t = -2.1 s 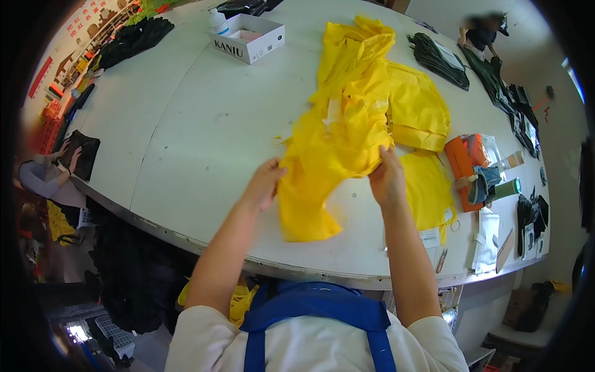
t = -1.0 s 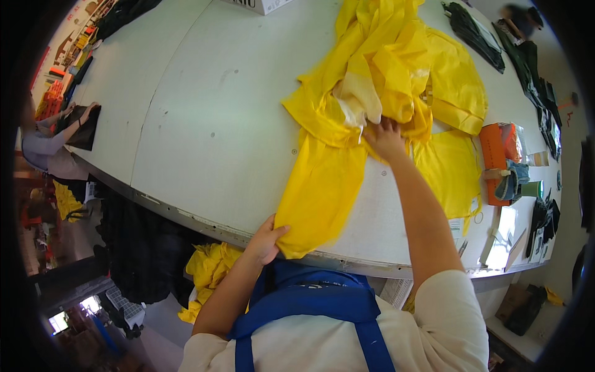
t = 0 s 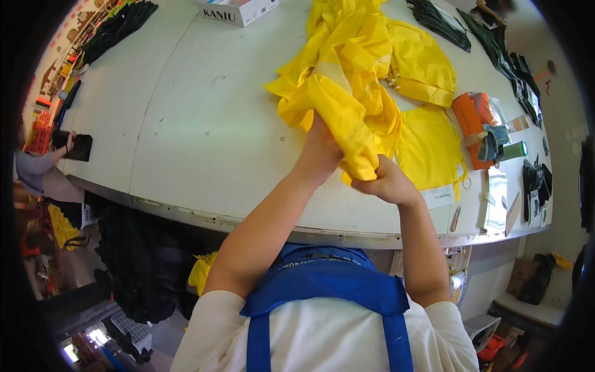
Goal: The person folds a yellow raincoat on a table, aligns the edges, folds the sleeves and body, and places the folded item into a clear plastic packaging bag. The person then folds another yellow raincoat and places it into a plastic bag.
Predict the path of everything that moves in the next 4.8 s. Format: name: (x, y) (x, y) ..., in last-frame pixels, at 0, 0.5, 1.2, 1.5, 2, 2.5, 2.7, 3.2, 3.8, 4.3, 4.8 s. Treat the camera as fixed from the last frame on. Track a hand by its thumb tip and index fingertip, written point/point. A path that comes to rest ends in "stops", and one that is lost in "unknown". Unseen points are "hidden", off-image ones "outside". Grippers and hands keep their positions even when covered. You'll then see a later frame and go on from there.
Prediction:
yellow raincoat: (342, 79) (346, 108) (370, 113) (368, 121) (339, 134) (342, 143) (337, 146) (337, 149) (347, 144) stops
left hand: (357, 132)/(340, 101) (297, 190)/(281, 166) (312, 192)/(320, 179) (308, 187)/(315, 181) (257, 158)/(261, 153) (294, 241)/(309, 222) (288, 205)/(296, 187) (290, 170)/(298, 157) (269, 160)/(269, 151) (287, 180)/(290, 162) (323, 202)/(339, 185)
right hand: (354, 187)/(349, 160) (404, 194)/(403, 187) (432, 191)/(436, 177) (378, 235)/(384, 220) (377, 244)/(374, 230) (393, 232)/(392, 224) (369, 229)/(374, 216) (330, 225)/(342, 206) (329, 241)/(334, 218) (349, 159)/(349, 158) (389, 218)/(408, 215)

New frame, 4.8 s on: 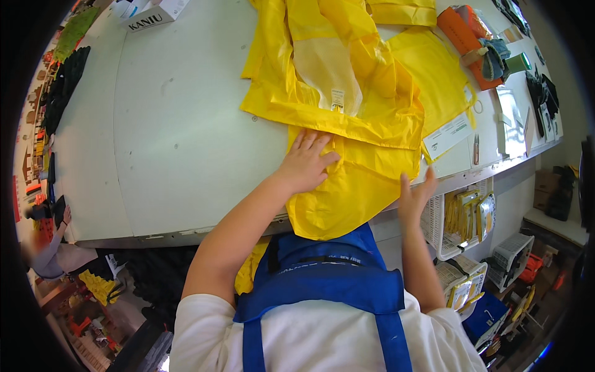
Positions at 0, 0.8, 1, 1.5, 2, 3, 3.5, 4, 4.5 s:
yellow raincoat: (330, 98) (328, 85) (325, 89) (331, 72) (308, 33) (308, 20) (317, 18) (320, 39) (323, 30)
left hand: (326, 173)/(337, 148) (320, 164)/(329, 137) (326, 182)/(337, 156) (315, 176)/(316, 164) (329, 172)/(329, 166) (339, 151)/(336, 144) (344, 130)/(342, 126) (328, 127)/(333, 114) (330, 118)/(329, 107)
right hand: (406, 170)/(426, 161) (331, 188)/(328, 160) (355, 210)/(343, 189) (348, 156)/(359, 143) (348, 178)/(349, 169) (361, 152)/(362, 137) (369, 144)/(370, 123) (369, 135)/(370, 118) (387, 129)/(390, 118)

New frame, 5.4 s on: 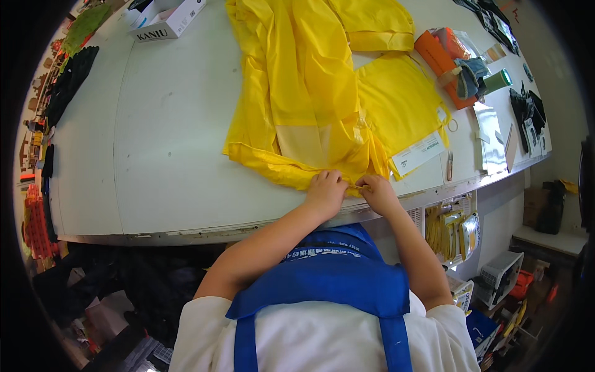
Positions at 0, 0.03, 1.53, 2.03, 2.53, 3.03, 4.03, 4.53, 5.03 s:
yellow raincoat: (299, 102) (298, 102) (301, 74) (238, 121) (211, 160) (209, 138) (202, 178) (194, 198) (193, 196)
left hand: (345, 192)/(344, 186) (347, 192)/(344, 187) (216, 127)/(230, 120) (104, 180)/(99, 173) (228, 112)/(194, 89) (121, 165)/(98, 160) (240, 184)/(240, 174) outside (179, 198)/(154, 212)
right hand: (360, 194)/(359, 182) (359, 195)/(358, 185) (297, 132)/(265, 122) (369, 58)/(373, 52) (292, 221)/(272, 208) (356, 78)/(350, 71) (327, 199)/(318, 167) (249, 187)/(239, 178) (283, 124)/(275, 119)

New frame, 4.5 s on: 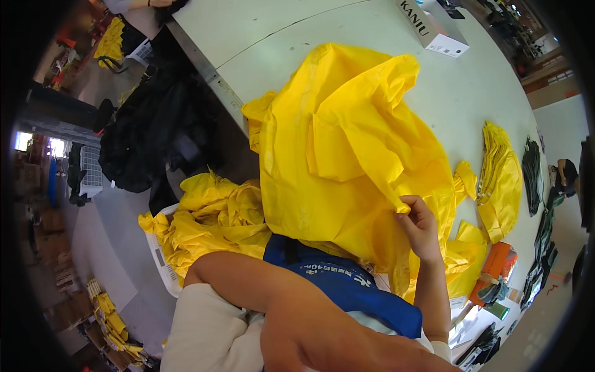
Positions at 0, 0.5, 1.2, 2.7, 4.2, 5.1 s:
yellow raincoat: (349, 158) (356, 160) (386, 171) (439, 187) (419, 188) (409, 171)
small thread snips: hidden hidden hidden (469, 251) (523, 269) (467, 250)
left hand: outside (327, 134)/(292, 107) (386, 131)/(389, 128) (449, 238)/(448, 233) (446, 127)/(437, 127) (389, 259)/(407, 238)
right hand: (398, 213)/(398, 201) (458, 220)/(459, 212) (459, 247)/(457, 237) (451, 257)/(468, 240) (521, 262)/(517, 264) (415, 196)/(417, 181)

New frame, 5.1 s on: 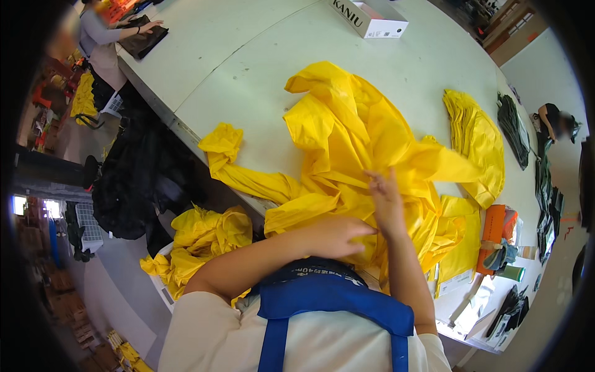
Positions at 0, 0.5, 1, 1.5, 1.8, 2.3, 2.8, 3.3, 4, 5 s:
yellow raincoat: (358, 163) (353, 171) (320, 171) (414, 170) (364, 171) (342, 173) (370, 181) (372, 182) (390, 178) (366, 159)
small thread snips: (440, 225) (397, 222) (430, 216) (415, 195) (393, 168) (392, 192) (404, 220) (436, 240) (459, 255) (459, 255)
left hand: (356, 253)/(371, 229) (299, 128)/(302, 121) (215, 177)/(223, 173) (249, 67)/(228, 40) (325, 188)/(312, 159) (313, 164)/(301, 118) (296, 147)/(283, 124) (311, 188)/(302, 167) (281, 145)/(278, 124) (350, 191)/(350, 176)
right hand: (370, 186)/(370, 171) (407, 229)/(409, 213) (424, 219)/(423, 216) unknown

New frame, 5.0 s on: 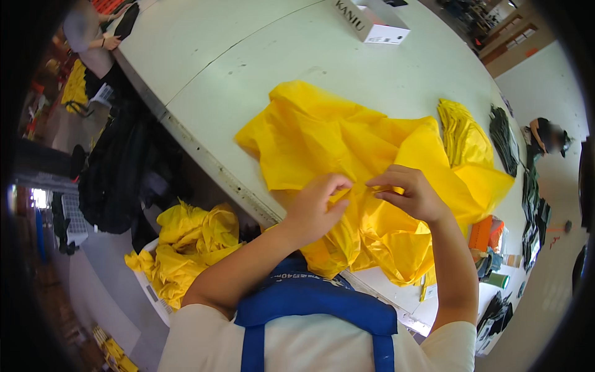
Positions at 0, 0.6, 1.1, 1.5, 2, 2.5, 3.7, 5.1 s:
yellow raincoat: (363, 167) (350, 177) (333, 183) (339, 186) (341, 181) (348, 191) (388, 191) (324, 151)
left hand: (345, 199)/(346, 183) (284, 164)/(287, 157) (261, 185)/(254, 148) (290, 172)/(282, 149) (306, 200)/(301, 183) (312, 200)/(310, 198) (371, 239)/(366, 224) (208, 84)/(236, 87)
right hand: (381, 197)/(372, 183) (335, 213)/(335, 206) (322, 236)/(323, 233) (346, 226)/(344, 223) (318, 224)/(319, 218) (330, 229)/(330, 223) (377, 229)/(388, 217) (429, 223)/(413, 167)

